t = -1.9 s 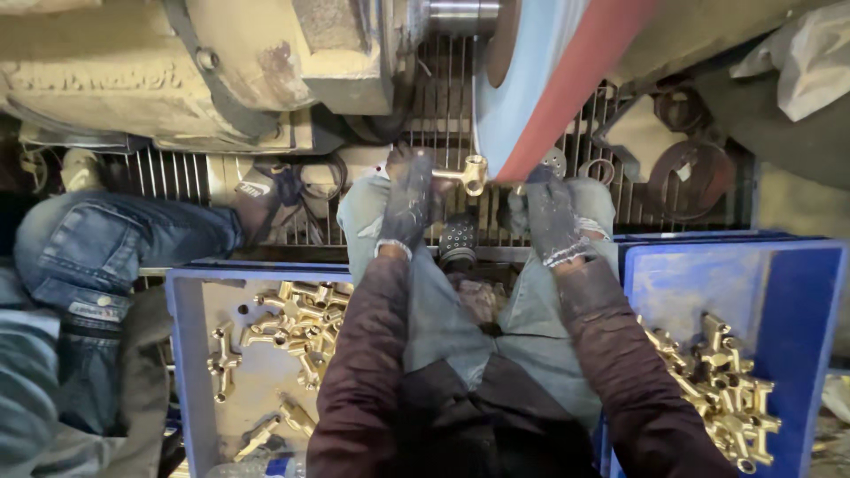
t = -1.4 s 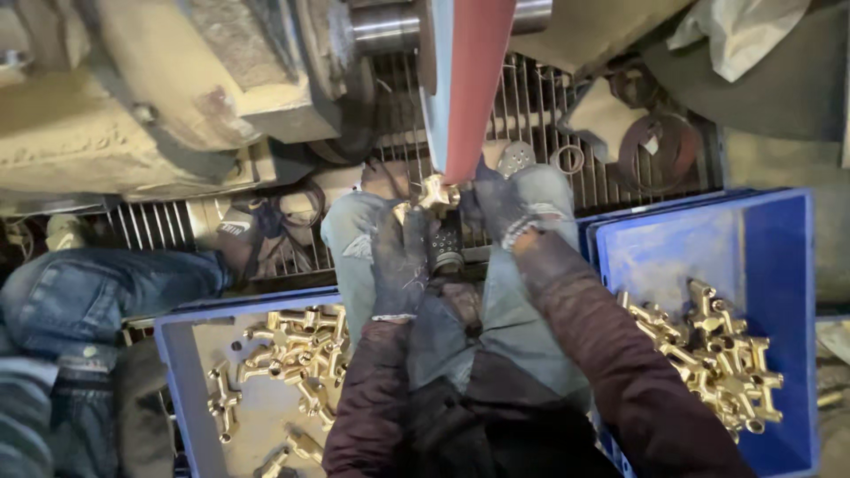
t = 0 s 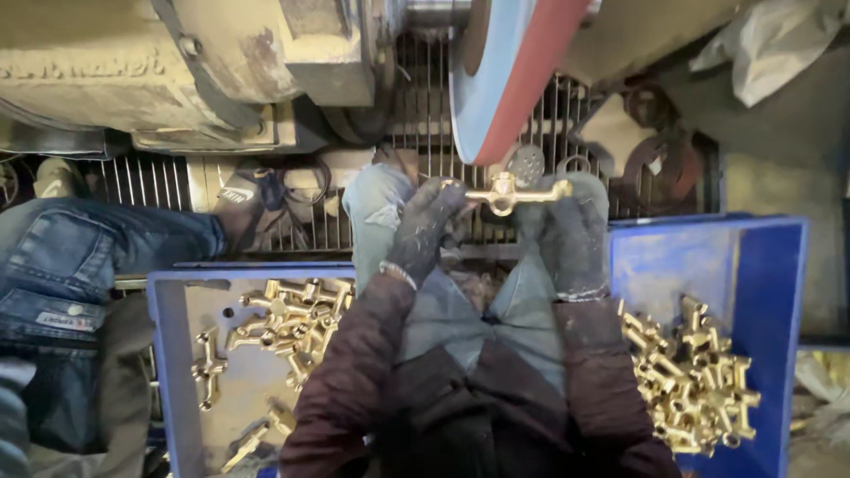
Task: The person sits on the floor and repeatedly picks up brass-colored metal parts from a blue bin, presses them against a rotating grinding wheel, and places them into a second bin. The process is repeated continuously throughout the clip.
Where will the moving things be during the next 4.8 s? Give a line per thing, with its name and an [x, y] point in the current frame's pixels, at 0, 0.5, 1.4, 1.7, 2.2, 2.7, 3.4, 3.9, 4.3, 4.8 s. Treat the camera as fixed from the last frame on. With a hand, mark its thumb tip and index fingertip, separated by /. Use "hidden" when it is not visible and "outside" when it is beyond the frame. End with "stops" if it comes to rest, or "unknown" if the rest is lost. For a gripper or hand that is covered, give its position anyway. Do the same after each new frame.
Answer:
brass tap body fitting: [503, 195] [525, 201] [491, 185] [487, 183] [479, 188] [490, 180] [477, 188] [486, 188] [499, 199] [487, 177]
left hand: [454, 192]/[460, 199] [429, 190]/[436, 176] [466, 173]/[469, 182] [463, 169]/[459, 180] [458, 169]/[454, 177] [467, 172]/[464, 182] [456, 167]/[451, 176] [469, 177]/[470, 185] [470, 186]/[480, 182] [463, 172]/[463, 183]
right hand: [532, 210]/[525, 209] [518, 224]/[526, 189] [512, 174]/[493, 158] [496, 183]/[491, 151] [490, 175]/[491, 178] [488, 197]/[488, 152] [485, 181]/[484, 188] [507, 196]/[495, 189] [509, 216]/[504, 183] [500, 178]/[489, 155]

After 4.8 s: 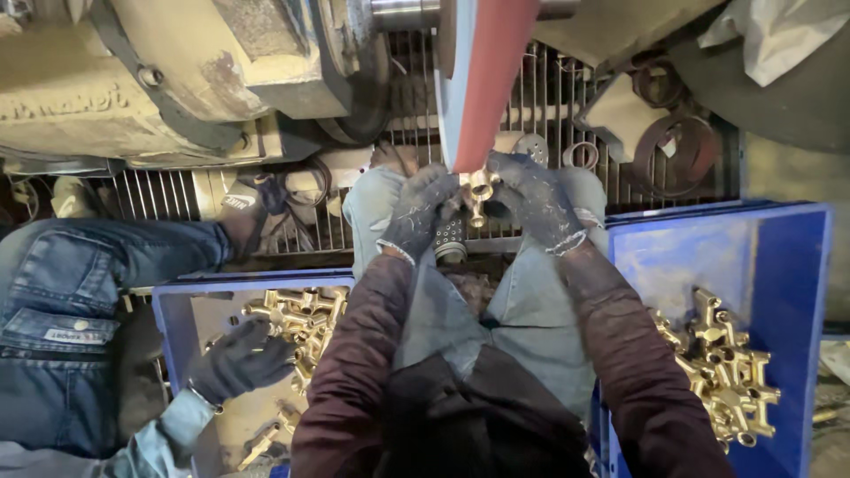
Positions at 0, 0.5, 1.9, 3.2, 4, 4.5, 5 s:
brass tap body fitting: [478, 185] [482, 184] [259, 318] hidden hidden hidden hidden
brass tap body fitting: hidden hidden hidden [648, 314] [657, 308] [713, 318] [544, 239]
left hand: [453, 180]/[454, 191] [450, 185]/[454, 184] outside [378, 212]/[365, 193] [351, 207]/[368, 201] [339, 218]/[356, 210] [494, 257]/[505, 240]
right hand: [491, 186]/[479, 162] [490, 178]/[483, 167] [470, 238]/[464, 225] [629, 313]/[660, 297] [637, 275]/[653, 277] [753, 310]/[739, 294] [540, 259]/[555, 227]

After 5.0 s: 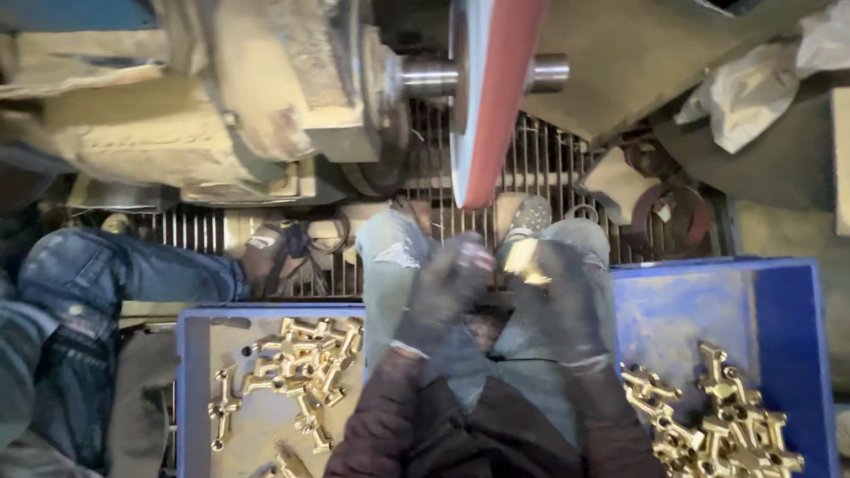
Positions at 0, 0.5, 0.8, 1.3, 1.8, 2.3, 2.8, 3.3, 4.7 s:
brass tap body fitting: [526, 262] [479, 276] [474, 262] [467, 254] [465, 258] [484, 238] [471, 218] [473, 211] [445, 217]
left hand: [480, 272]/[489, 258] [445, 285]/[448, 263] [438, 269]/[436, 245] [428, 259]/[428, 240] [416, 255]/[424, 241] [431, 231]/[433, 215] [419, 193]/[437, 196] [417, 203]/[432, 203] [417, 218]/[418, 211]
right hand: [524, 281]/[534, 250] [511, 268]/[508, 252] [513, 254]/[500, 249] [511, 238]/[493, 248] [506, 256]/[495, 246] [523, 242]/[508, 230] [504, 220]/[497, 222] [507, 213]/[507, 193] [492, 196]/[476, 192]

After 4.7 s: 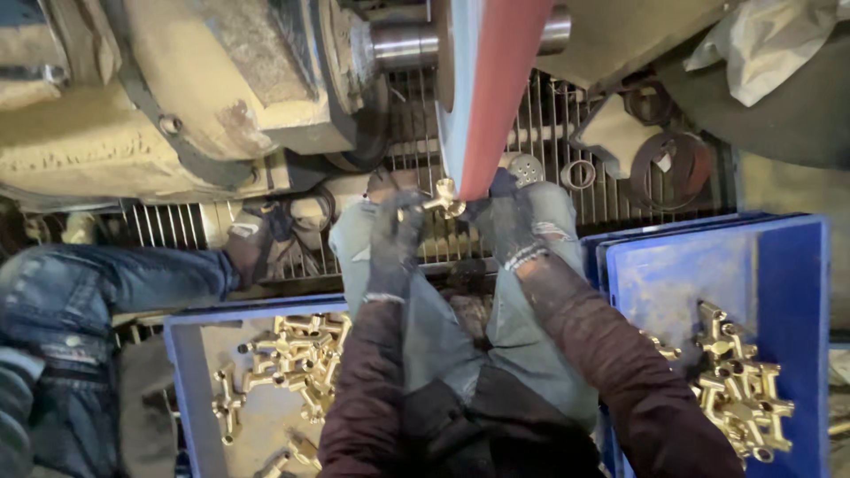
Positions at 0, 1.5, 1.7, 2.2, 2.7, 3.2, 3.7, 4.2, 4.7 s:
brass tap body fitting: [449, 199] [492, 204] [481, 201] [480, 213] [453, 205] [460, 223] [493, 224] [485, 207] [525, 242]
left hand: [418, 204]/[418, 194] [440, 197]/[449, 206] [429, 191]/[440, 202] [435, 192]/[448, 215] [414, 203]/[422, 199] [418, 231]/[424, 219] [438, 218]/[450, 212] [433, 189]/[449, 196] [456, 262]/[470, 251]
right hand: [501, 172]/[482, 168] [534, 189]/[522, 192] [525, 190]/[514, 193] [512, 219]/[505, 220] [503, 195]/[492, 204] [499, 203]/[488, 216] [545, 219]/[529, 228] [534, 206]/[533, 200] [577, 231]/[549, 218]

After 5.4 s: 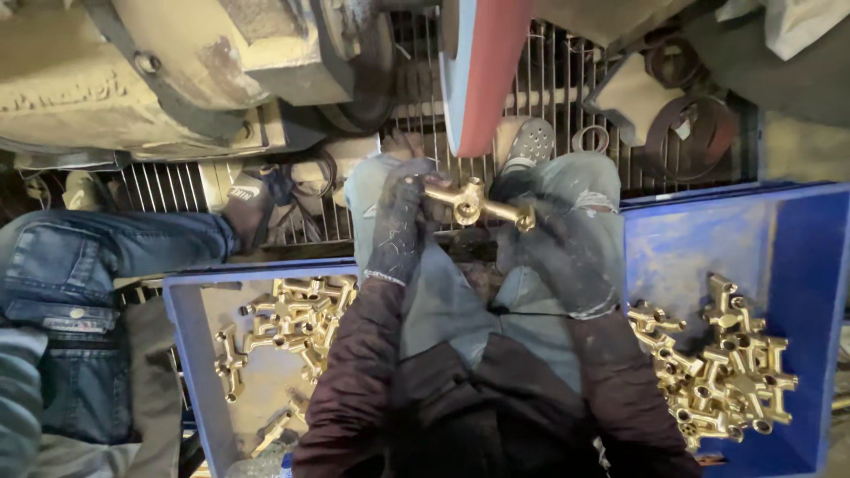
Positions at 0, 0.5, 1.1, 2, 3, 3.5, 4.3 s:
brass tap body fitting: [469, 202] [490, 164] [485, 166] [465, 177] [459, 159] [444, 170] [486, 167]
left hand: [416, 175]/[429, 164] [438, 148]/[440, 143] [431, 138]/[440, 127] [415, 180]/[420, 165] [406, 145]/[420, 150] [420, 187]/[420, 181] [429, 145]/[445, 152]
right hand: [533, 224]/[519, 210] [539, 147]/[524, 141] [523, 162]/[520, 154] [518, 167]/[509, 160] [521, 151]/[507, 157] [487, 156]/[477, 169] [534, 157]/[527, 156]

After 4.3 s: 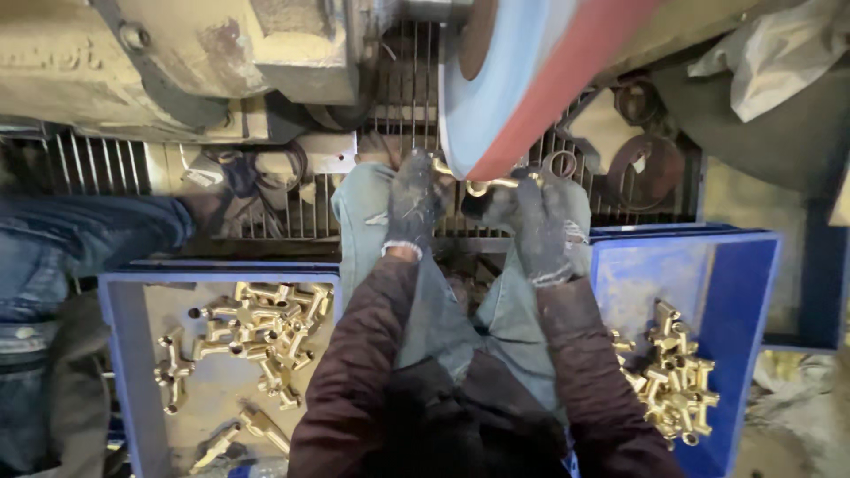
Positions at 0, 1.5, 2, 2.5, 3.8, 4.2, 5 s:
brass tap body fitting: [477, 183] [487, 221] [481, 195] [470, 197] [468, 197] [477, 191] [489, 219]
left hand: [420, 155]/[434, 163] [453, 215]/[465, 194] [454, 181]/[451, 190] [450, 179]/[448, 185] [445, 173]/[445, 183] [454, 180]/[452, 193] [461, 210]/[469, 200]
right hand: [529, 180]/[520, 177] [492, 237]/[503, 189] [492, 198]/[482, 162] [489, 187]/[484, 187] [481, 187]/[478, 184] [499, 196]/[489, 184] [497, 235]/[493, 208]

